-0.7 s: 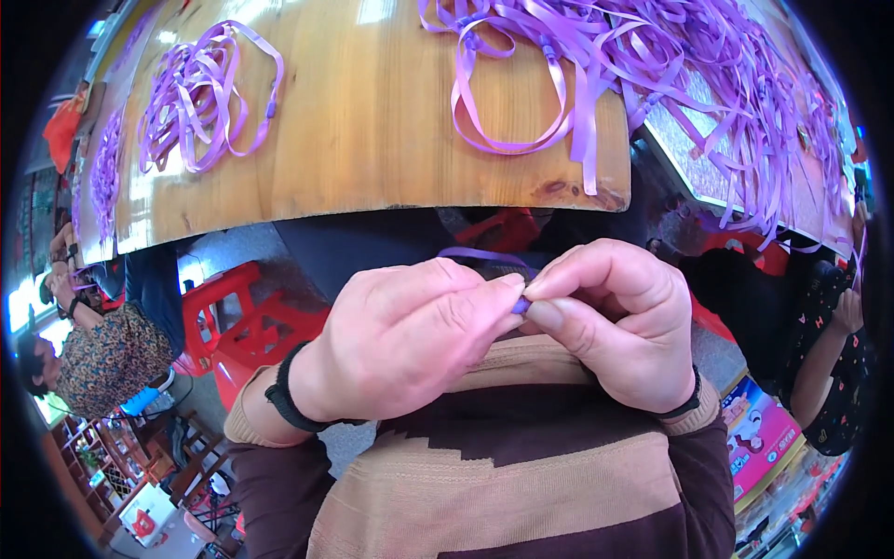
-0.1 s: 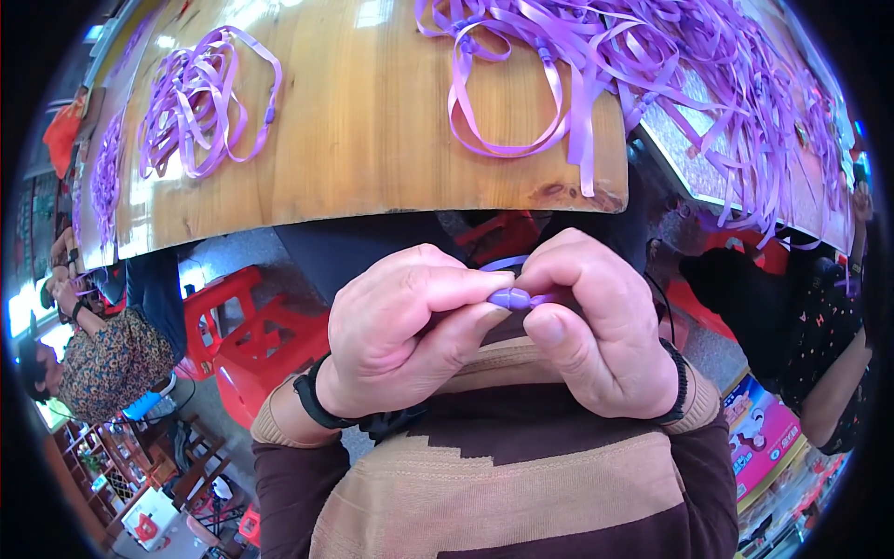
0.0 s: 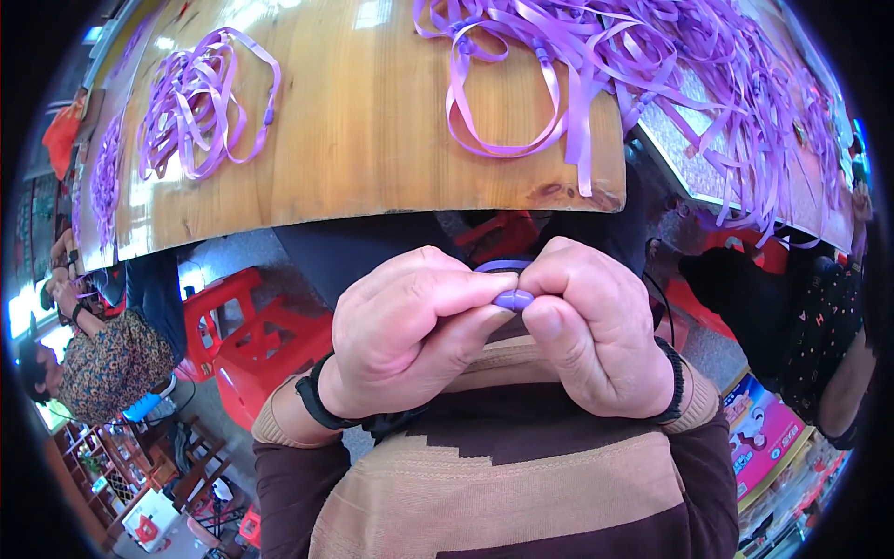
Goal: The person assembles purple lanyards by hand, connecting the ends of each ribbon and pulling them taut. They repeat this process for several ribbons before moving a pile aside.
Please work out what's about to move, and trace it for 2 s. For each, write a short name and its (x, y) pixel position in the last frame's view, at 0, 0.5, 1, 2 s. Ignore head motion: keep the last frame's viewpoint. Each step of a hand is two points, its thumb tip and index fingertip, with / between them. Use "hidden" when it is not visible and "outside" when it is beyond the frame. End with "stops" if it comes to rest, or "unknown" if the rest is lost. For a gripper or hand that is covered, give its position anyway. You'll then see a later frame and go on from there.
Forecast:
purple ribbon lanyard with clasp: (513, 299) (532, 301) (553, 308) (550, 271)
left hand: (507, 314)/(504, 283) (511, 304)/(532, 273) (523, 313)/(549, 277) (525, 282)/(540, 257)
right hand: (530, 313)/(528, 288) (551, 282)/(531, 294) (544, 299)/(551, 298) (564, 260)/(520, 268)

